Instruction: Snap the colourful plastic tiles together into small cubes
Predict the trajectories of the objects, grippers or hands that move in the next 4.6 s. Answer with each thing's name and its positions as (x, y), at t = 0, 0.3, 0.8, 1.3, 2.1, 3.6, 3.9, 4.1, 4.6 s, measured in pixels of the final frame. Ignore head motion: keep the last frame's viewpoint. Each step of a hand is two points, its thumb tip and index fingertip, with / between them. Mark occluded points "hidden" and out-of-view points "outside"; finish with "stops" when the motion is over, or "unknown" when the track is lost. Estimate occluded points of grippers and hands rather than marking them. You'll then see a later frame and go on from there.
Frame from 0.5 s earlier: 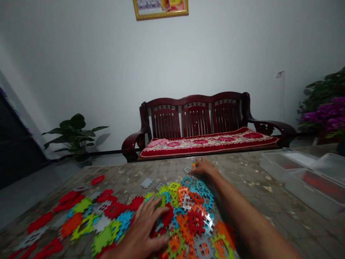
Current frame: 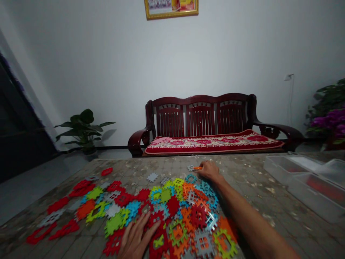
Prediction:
pile of colourful plastic tiles: (186, 214) (188, 216) (190, 217) (197, 214) (203, 210) (204, 202) (198, 195) (192, 190) (190, 195)
right hand: (198, 171)/(199, 169) (196, 173)/(195, 175) (212, 174)/(212, 171) (200, 176)/(199, 176) (202, 167)/(200, 172) (219, 185)/(221, 186) unknown

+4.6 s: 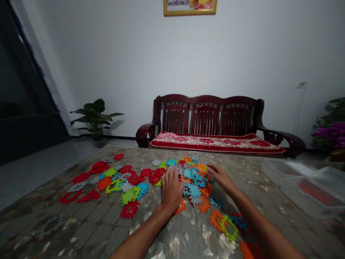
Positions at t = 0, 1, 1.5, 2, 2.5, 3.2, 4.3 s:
pile of colourful plastic tiles: (191, 183) (185, 180) (187, 179) (189, 183) (187, 185) (175, 187) (172, 188)
bunch of red and grey tiles: (92, 173) (92, 173) (92, 173) (86, 177) (94, 174) (121, 169) (136, 169)
left hand: (179, 183)/(180, 169) (227, 216)/(217, 199) (203, 187)/(198, 173) (112, 169)/(109, 163) (97, 171)/(95, 165) (124, 174)/(128, 172) (138, 165)/(139, 164)
right hand: (207, 168)/(205, 166) (229, 219)/(225, 199) (217, 189)/(218, 183) (218, 178)/(216, 177) (215, 180)/(216, 178) stops

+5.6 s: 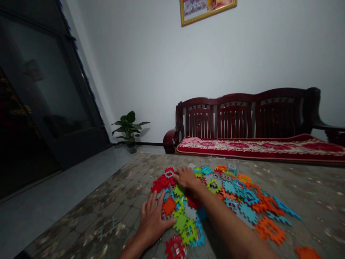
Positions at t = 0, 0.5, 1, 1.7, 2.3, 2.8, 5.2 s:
pile of colourful plastic tiles: (213, 198) (217, 202) (216, 203) (216, 203) (215, 204) (216, 204) (217, 203)
left hand: (169, 221)/(163, 194) (173, 204)/(166, 185) (171, 189)/(170, 177) (208, 190)/(204, 169) (194, 203)/(188, 181) (162, 218)/(172, 196) (180, 202)/(187, 184)
right hand: (174, 175)/(176, 169) (165, 179)/(169, 183) (169, 177)/(168, 182) (227, 175)/(220, 174) (259, 185)/(253, 179) (271, 190)/(264, 186) (270, 192)/(261, 187)

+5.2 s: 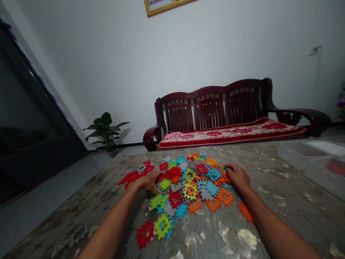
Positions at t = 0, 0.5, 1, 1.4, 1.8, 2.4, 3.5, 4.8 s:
pile of colourful plastic tiles: (189, 187) (189, 187) (189, 187) (190, 187) (190, 187) (198, 188) (192, 188) (197, 185)
left hand: (155, 193)/(163, 176) (157, 190)/(158, 177) (165, 179)/(160, 173) (179, 166)/(177, 162) (180, 164)/(182, 164) (204, 172)/(200, 164) (153, 233)/(151, 191) (193, 177)/(191, 159)
right hand: (228, 169)/(223, 166) (228, 169)/(223, 166) (228, 169)/(224, 167) (228, 169)/(223, 166) (229, 169)/(223, 166) (230, 168)/(224, 165) (174, 207)/(167, 177) (198, 165)/(194, 152)

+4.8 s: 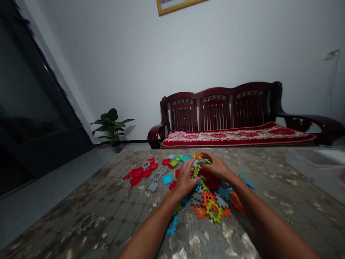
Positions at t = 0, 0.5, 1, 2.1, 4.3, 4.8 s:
bunch of red and grey tiles: (141, 172) (141, 172) (144, 169) (156, 176) hidden hidden
left hand: (198, 177)/(196, 159) (171, 176)/(167, 172) (147, 166)/(143, 164) (157, 176)/(152, 170) (175, 155)/(175, 159) unknown
right hand: (203, 166)/(199, 153) (230, 163)/(227, 163) (236, 164)/(234, 165) (234, 168)/(230, 168) stops

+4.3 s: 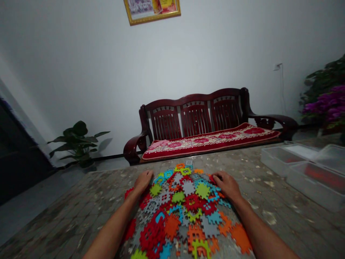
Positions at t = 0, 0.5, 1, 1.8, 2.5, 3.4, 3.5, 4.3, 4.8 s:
pile of colourful plastic tiles: (181, 209) hidden hidden (189, 218) (189, 218) (198, 210) stops
small blue plastic tile: hidden hidden hidden (172, 169) (172, 169) hidden hidden (186, 163) (187, 164)
right hand: (214, 175)/(211, 178) (214, 175)/(211, 178) (226, 170)/(222, 169) (237, 174)/(233, 172) (234, 176)/(230, 172) (233, 175)/(227, 172) (232, 175)/(226, 172) stops

